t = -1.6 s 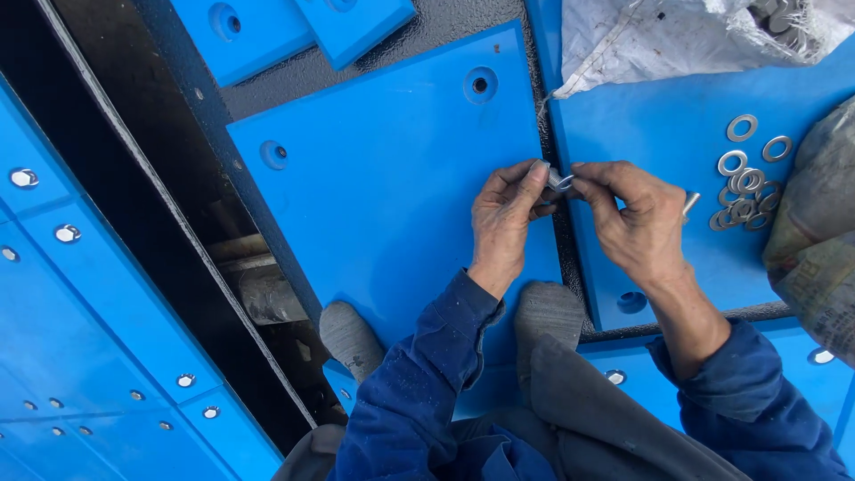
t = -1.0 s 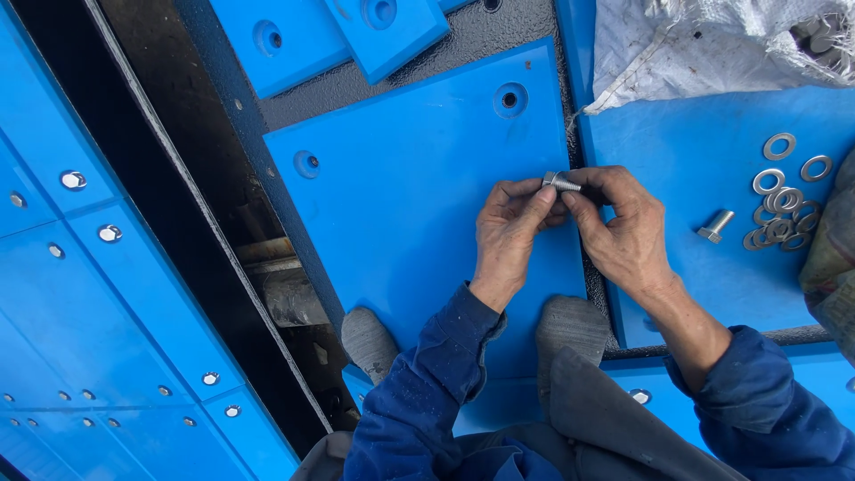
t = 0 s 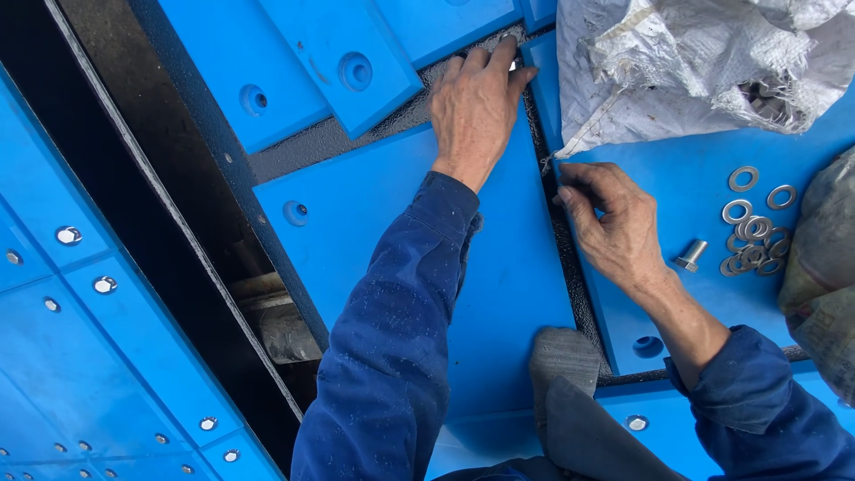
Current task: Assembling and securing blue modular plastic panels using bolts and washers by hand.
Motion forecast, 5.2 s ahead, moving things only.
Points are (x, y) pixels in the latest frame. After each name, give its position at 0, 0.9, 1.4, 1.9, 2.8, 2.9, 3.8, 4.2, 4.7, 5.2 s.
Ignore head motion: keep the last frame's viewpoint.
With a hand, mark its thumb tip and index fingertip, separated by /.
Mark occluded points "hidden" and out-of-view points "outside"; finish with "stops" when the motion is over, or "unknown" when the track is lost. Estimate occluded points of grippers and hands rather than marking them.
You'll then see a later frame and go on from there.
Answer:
large blue plastic panel: (427, 267) (427, 267) (417, 282) (424, 278) (428, 290) (428, 288) (437, 274) (427, 266) (422, 261) (426, 268)
steel hex bolt: (514, 63) (489, 148) (483, 150) (484, 148) hidden hidden (487, 145) stops
steel flat washer: (490, 98) (487, 154) hidden hidden hidden hidden hidden hidden hidden hidden
left hand: (529, 72)/(504, 39) (483, 140)/(480, 143) (445, 169)/(432, 159) (289, 206)/(251, 196) (296, 217)/(260, 202) (296, 217)/(261, 202) (293, 213)/(258, 203) (292, 214)/(258, 199) (290, 211)/(256, 197) (445, 224)/(416, 199)
right hand: (563, 191)/(564, 172) (490, 168)/(488, 136) (494, 157)/(492, 139) (502, 154)/(503, 146) (499, 161)/(510, 143) (494, 159)/(512, 144) (492, 161)/(497, 139) (495, 158)/(502, 142) (524, 168)/(543, 154) (760, 86)/(772, 80)

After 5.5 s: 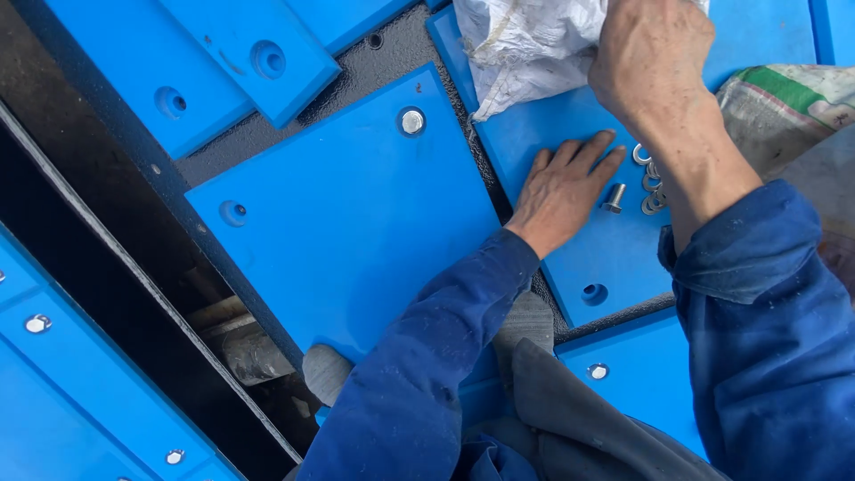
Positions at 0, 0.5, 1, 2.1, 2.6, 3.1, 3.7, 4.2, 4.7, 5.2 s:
steel hex bolt: hidden hidden hidden (417, 227) (295, 284) (225, 274) (203, 232) (206, 230) (214, 226) (220, 219)
steel flat washer: hidden hidden hidden (400, 218) (294, 271) hidden hidden hidden hidden hidden
left hand: (593, 181)/(615, 155) (612, 149)/(609, 140) (570, 174)/(578, 158) (385, 206)/(398, 201) (268, 275)/(312, 267) (225, 267)/(258, 260) (196, 238)/(212, 218) (242, 269)/(225, 249) stops

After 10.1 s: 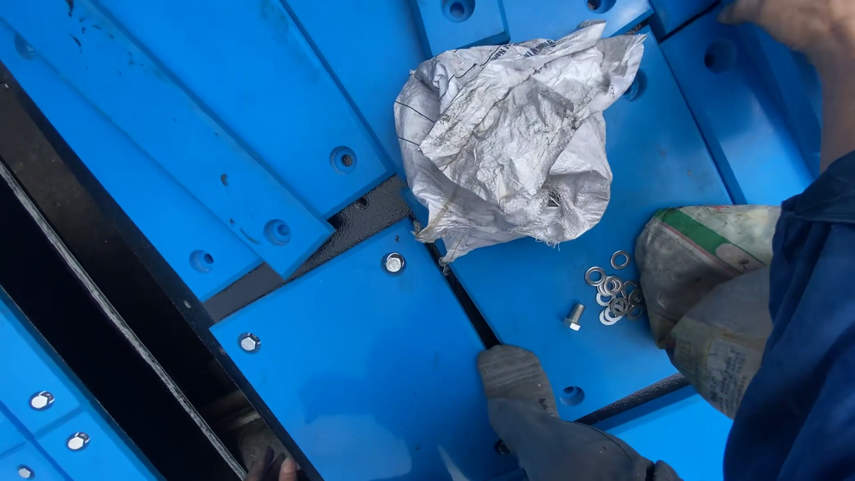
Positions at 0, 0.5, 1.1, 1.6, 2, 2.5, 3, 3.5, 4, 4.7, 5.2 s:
narrow blue plastic panel: hidden (226, 289) (258, 468) (253, 436) (255, 417) (251, 411) (250, 411) (251, 417) (255, 419) (258, 438) (254, 432)
steel hex bolt: (574, 317) (574, 317) (574, 317) (574, 317) (590, 317) (592, 321) (601, 302) hidden hidden hidden (192, 384)
steel flat washer: hidden hidden hidden hidden hidden (587, 285) (594, 283) (548, 306) (386, 348) stops
steel flat washer: hidden hidden hidden hidden hidden hidden hidden hidden (388, 332) (377, 356) (377, 356)

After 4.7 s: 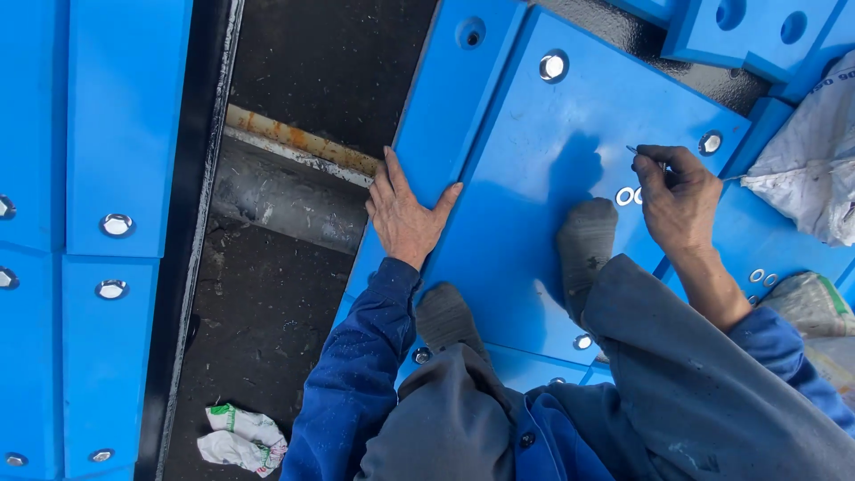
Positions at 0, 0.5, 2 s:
right hand: (641, 158)/(644, 150) (470, 29)/(474, 25) (484, 24)/(464, 28)

